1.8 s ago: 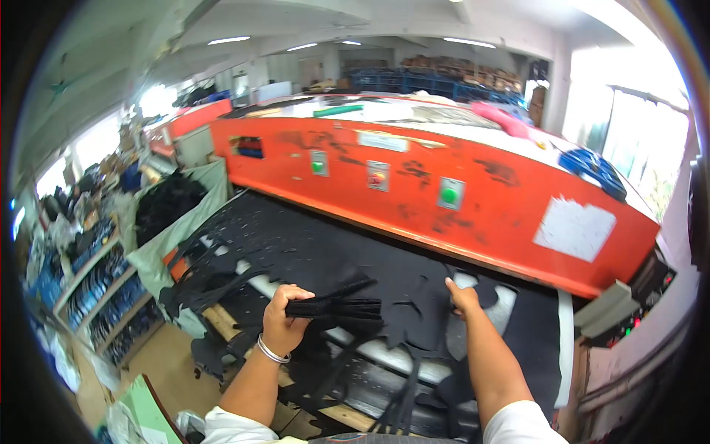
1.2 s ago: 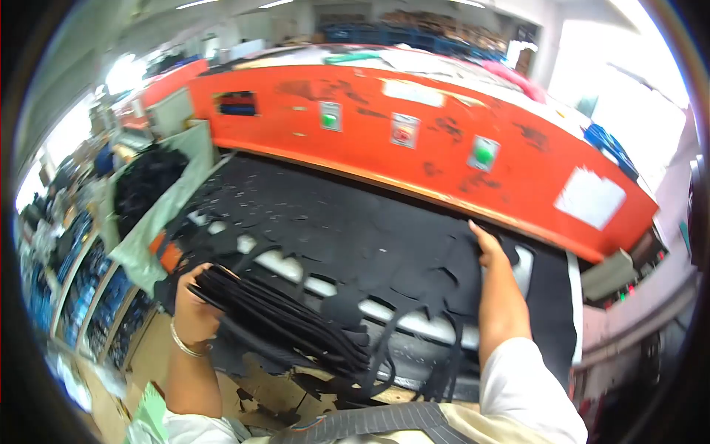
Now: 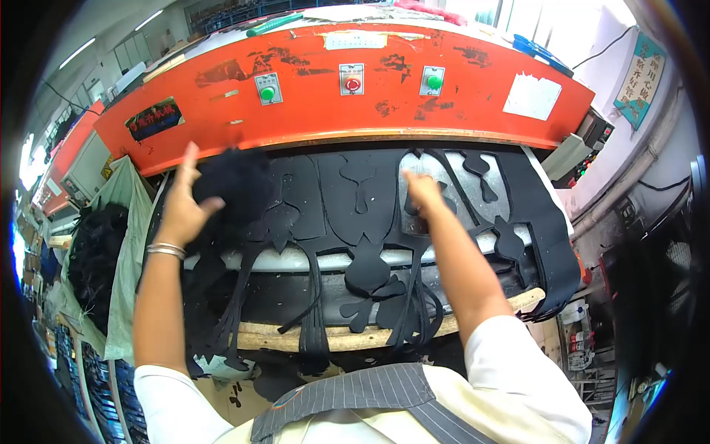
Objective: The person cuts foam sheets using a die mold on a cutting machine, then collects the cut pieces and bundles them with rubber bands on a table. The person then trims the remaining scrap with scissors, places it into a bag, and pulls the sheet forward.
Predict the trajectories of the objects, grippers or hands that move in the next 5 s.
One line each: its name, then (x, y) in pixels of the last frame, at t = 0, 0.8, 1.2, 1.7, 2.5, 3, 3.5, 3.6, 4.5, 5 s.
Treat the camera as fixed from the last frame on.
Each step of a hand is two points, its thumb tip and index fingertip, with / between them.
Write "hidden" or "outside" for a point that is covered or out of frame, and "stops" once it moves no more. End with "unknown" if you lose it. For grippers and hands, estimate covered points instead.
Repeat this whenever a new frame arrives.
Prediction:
stack of black cut foam pieces: (235, 198) (365, 181) (216, 195) (135, 232) (245, 170) (127, 209) (144, 194) (156, 189) (124, 211) (101, 245)
left hand: (223, 207)/(194, 149) (358, 201)/(387, 199) (202, 207)/(205, 187) (109, 242)/(100, 206) (169, 164)/(184, 146) (115, 218)/(108, 172) (141, 204)/(149, 199) (154, 205)/(165, 204) (110, 225)/(104, 204) (77, 231)/(82, 209)
right hand: (408, 172)/(417, 179) (418, 176)/(385, 186) (362, 166)/(382, 156) (293, 160)/(317, 163) (307, 221)/(312, 214) (231, 182)/(245, 186) (223, 198)/(245, 210) (226, 193)/(243, 207) (196, 179)/(212, 169) (182, 174)/(202, 177)

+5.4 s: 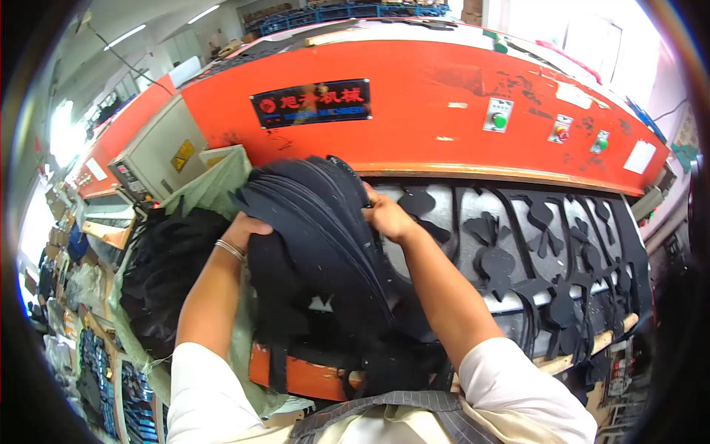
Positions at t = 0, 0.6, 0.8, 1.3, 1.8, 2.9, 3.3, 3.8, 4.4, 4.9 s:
stack of black cut foam pieces: (314, 244) (330, 388) outside outside hidden outside outside outside outside hidden
left hand: (266, 231)/(278, 198) (303, 406)/(286, 363) outside outside unknown
right hand: (358, 214)/(347, 200) (378, 309)/(360, 274) (382, 300)/(361, 279) (388, 256)/(380, 237) outside outside outside outside outside outside

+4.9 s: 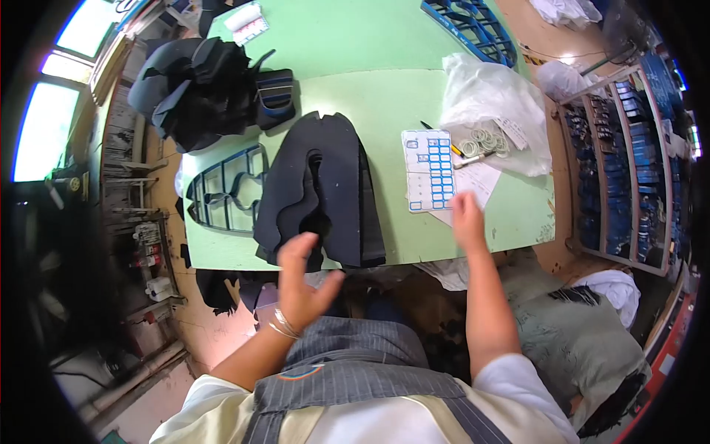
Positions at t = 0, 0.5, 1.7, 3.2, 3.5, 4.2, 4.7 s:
stack of black cut foam pieces: (319, 191) (319, 191) (328, 204) (318, 223) (318, 223) (343, 213) (330, 213)
pale rubber band: (457, 200) (370, 280) (375, 235) (375, 235) (375, 235) (402, 209) hidden
pale rubber band: hidden hidden hidden (293, 294) (317, 252) (346, 233) (344, 234)
left hand: (338, 278)/(311, 235) (330, 268)/(322, 281) (360, 235)/(379, 237) (245, 275)/(241, 280) (278, 213)/(281, 223) (321, 247)/(333, 250) (303, 219)/(306, 215)
right hand: (453, 202)/(454, 204) (409, 269)/(419, 260) (456, 162)/(454, 159) (348, 297)/(357, 294) (353, 246)/(356, 251) (379, 241)/(367, 238) (400, 211)/(405, 196)

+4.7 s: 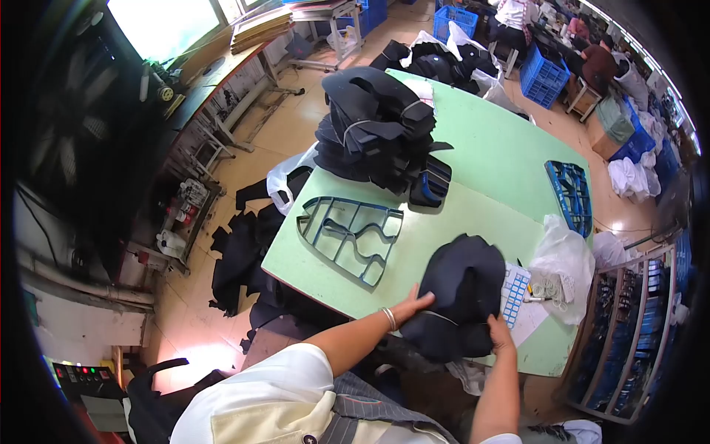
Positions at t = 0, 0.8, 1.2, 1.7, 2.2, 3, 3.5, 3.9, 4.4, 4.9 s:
stack of black cut foam pieces: (460, 297) (353, 217) hidden hidden hidden hidden hidden hidden outside hidden
left hand: (428, 291)/(411, 288) (334, 229)/(350, 236) (515, 410)/(515, 393) outside unknown
right hand: (491, 315)/(492, 306) (534, 328)/(510, 341) unknown

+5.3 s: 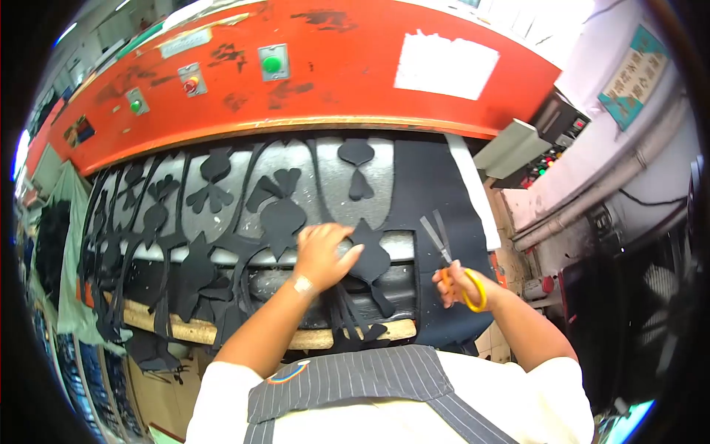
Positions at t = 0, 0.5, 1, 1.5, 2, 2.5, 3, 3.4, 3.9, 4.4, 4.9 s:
yellow-handled scissors: (453, 266) (405, 247) (419, 257) (373, 195) (313, 180) (241, 184) (180, 194) (195, 211) (203, 214) (157, 191) (120, 195)
black foam scrap lattice: (238, 250) (238, 250) (238, 250) (198, 254) (177, 264) (131, 291) (104, 323) (107, 302) (120, 257) (112, 251) (65, 248)
left hand: (357, 252)/(347, 235) (378, 252)/(363, 225) (372, 252)/(360, 224) (336, 242)/(316, 225) (236, 261)/(229, 270) (120, 373)/(133, 379) (99, 418)/(108, 420) unknown
right hand: (453, 259)/(435, 282) (406, 226)/(395, 274) (415, 237)/(413, 281) (356, 177)/(375, 221) (288, 172)/(321, 197) (207, 186)/(245, 204) (151, 198)/(182, 213) (176, 224)/(197, 219) (185, 224)/(198, 199) (133, 191)/(161, 203) (101, 195)/(122, 208)

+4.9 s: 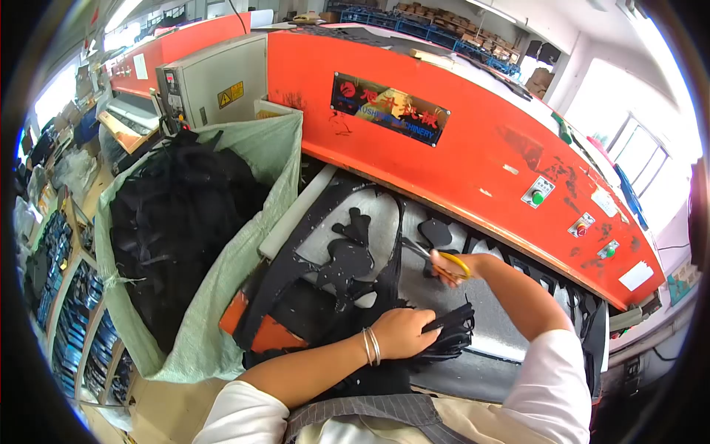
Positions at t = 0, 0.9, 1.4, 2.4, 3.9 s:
yellow-handled scissors: (438, 261) (340, 212) (339, 219) (337, 220) hidden
black foam scrap lattice: (366, 316) (328, 293) (322, 291) (310, 286) (342, 374)
left hand: (438, 332)/(426, 327) (304, 209)/(306, 218) (303, 207)/(304, 217) (303, 218)/(303, 222) (336, 421)/(339, 412)
right hand: (432, 253)/(436, 278) (331, 201)/(339, 234) (323, 230)/(330, 241) (326, 226)/(327, 236) (426, 433)/(409, 379)

